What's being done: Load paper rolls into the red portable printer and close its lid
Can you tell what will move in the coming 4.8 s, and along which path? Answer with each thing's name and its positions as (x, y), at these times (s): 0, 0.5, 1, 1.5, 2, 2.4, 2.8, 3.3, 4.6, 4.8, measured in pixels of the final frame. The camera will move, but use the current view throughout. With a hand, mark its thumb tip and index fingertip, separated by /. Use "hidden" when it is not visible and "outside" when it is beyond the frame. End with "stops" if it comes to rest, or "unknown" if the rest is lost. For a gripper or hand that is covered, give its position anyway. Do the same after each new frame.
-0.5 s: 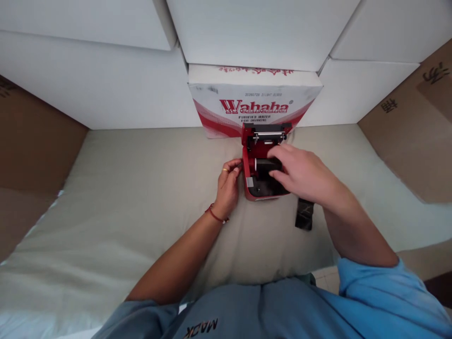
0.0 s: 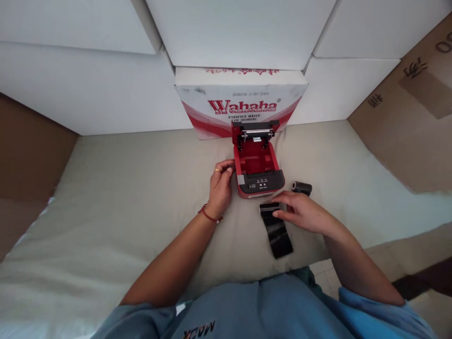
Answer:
black paper roll with shorter tail: (302, 189) (303, 190) (307, 173) (254, 161) (257, 162) (257, 162) hidden hidden (251, 164) (253, 158)
left hand: (231, 166)/(233, 163) (232, 170)/(232, 167) (237, 207)/(253, 199) (254, 199)/(267, 182) (256, 195)/(266, 186) (254, 196)/(268, 191) (253, 196)/(265, 189) (241, 178)/(247, 156) (247, 185)/(248, 170) (245, 187)/(247, 171)
right hand: (275, 208)/(270, 203) (302, 189)/(297, 182) (297, 176)/(288, 166) (259, 156)/(253, 157) (282, 116)/(273, 113) (278, 134)/(263, 140) (265, 182)/(260, 165) (268, 182)/(259, 167) (257, 159)/(253, 162) (261, 162)/(255, 156)

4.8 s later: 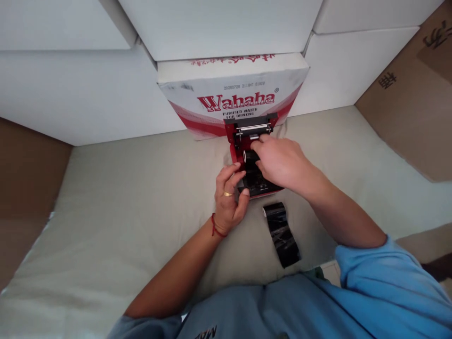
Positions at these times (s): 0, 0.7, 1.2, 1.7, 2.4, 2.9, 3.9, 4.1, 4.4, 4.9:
black paper roll with longer tail: (275, 213) (275, 213) (282, 177) (251, 161) (253, 165) (253, 165) (253, 165) (253, 165) (253, 165) (250, 163)
black paper roll with shorter tail: (251, 158) (315, 184) stops
left hand: (245, 190)/(246, 173) (246, 189)/(237, 167) (247, 189)/(233, 164) (253, 201)/(256, 186) (255, 197)/(263, 191) (255, 199)/(265, 196) (236, 174)/(215, 147) (238, 175)/(214, 146) (237, 174)/(220, 147) (237, 177)/(225, 150)
right hand: (261, 161)/(254, 155) (279, 203)/(273, 197) (281, 180)/(270, 171) (253, 154)/(248, 154) (258, 140)/(251, 145) (277, 154)/(263, 151) (271, 187)/(260, 179) (268, 200)/(257, 192) (269, 170)/(258, 173) (253, 156)/(250, 157)

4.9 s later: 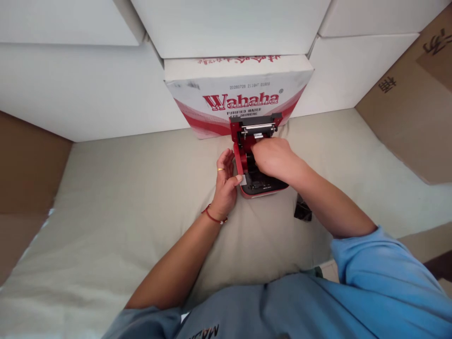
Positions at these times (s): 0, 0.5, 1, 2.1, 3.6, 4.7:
black paper roll with longer tail: (253, 163) (278, 212) (273, 222) stops
black paper roll with shorter tail: (303, 206) (303, 206) (307, 183) (252, 158) hidden (259, 168)
left hand: (240, 177)/(229, 150) (240, 177)/(230, 151) (241, 177)/(233, 153) (254, 196)/(261, 185) (238, 182)/(239, 160) (243, 176)/(217, 144)
right hand: (256, 156)/(253, 157) (276, 219)/(277, 214) (308, 179)/(303, 174) (257, 152)/(253, 156) (266, 186)/(257, 159) (274, 185)/(268, 190)

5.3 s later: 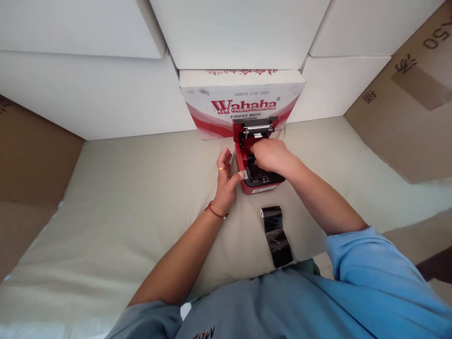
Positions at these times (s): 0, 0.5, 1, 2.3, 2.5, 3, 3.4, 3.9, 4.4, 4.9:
black paper roll with longer tail: (271, 216) (271, 216) (270, 220) (254, 158) (255, 158) hidden hidden hidden hidden hidden
black paper roll with shorter tail: (254, 162) (306, 190) stops
left hand: (243, 173)/(227, 150) (242, 172)/(230, 151) (241, 173)/(234, 154) (257, 189)/(266, 178) (257, 189)/(267, 179) (257, 189)/(266, 182) (256, 189)/(265, 184) (236, 168)/(240, 150) (243, 176)/(244, 158) (244, 167)/(222, 140)
right hand: (258, 159)/(255, 157) (304, 186)/(302, 187) (271, 220)/(261, 213) (250, 158)/(247, 157) (278, 108)/(269, 108) (280, 148)/(268, 148) (267, 171)/(268, 157) (265, 175)/(268, 157) (273, 175)/(272, 160) (298, 166)/(292, 169)

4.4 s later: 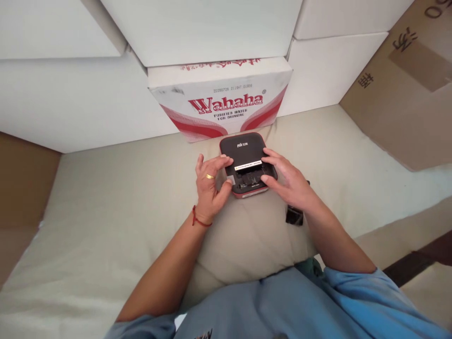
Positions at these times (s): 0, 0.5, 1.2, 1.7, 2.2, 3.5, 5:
black paper roll with longer tail: hidden hidden (245, 162) (272, 180) (266, 211) stops
black paper roll with shorter tail: (295, 209) (295, 209) (295, 209) (295, 209) (298, 186) (245, 158) hidden
left hand: (232, 179)/(231, 160) (232, 170)/(207, 142) (232, 178)/(218, 149) (232, 176)/(220, 151) (231, 177)/(222, 152) (231, 179)/(219, 156) (248, 193)/(258, 188)
right hand: (264, 177)/(262, 160) (289, 166)/(283, 169) (242, 154)/(241, 159) (268, 186)/(260, 178) (294, 187)/(288, 181) (249, 152)/(247, 154) (256, 171)/(253, 158)

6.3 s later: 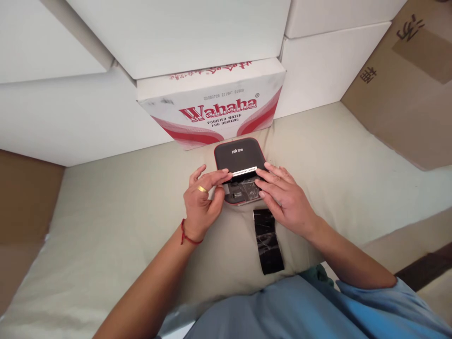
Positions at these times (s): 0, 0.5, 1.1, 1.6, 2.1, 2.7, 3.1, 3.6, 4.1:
black paper roll with longer tail: (264, 218) (264, 218) (264, 218) (264, 218) (264, 218) (264, 218) (264, 218) (262, 224) (253, 175)
black paper roll with shorter tail: hidden hidden hidden hidden (241, 170) (254, 160) (304, 188) stops
left hand: (218, 184)/(229, 175) (220, 180)/(231, 174) (226, 183)/(197, 154) (229, 186)/(203, 154) (218, 179)/(210, 188) (218, 176)/(207, 198) (217, 175)/(209, 194) (214, 173)/(214, 193) (220, 174)/(215, 192)
right hand: (261, 192)/(249, 185) (261, 203)/(251, 194) (264, 201)/(252, 197) (280, 158)/(269, 158) (248, 162)/(244, 166) (259, 166)/(250, 156) (302, 186)/(296, 182) (262, 225)/(256, 218) (256, 172)/(247, 165)

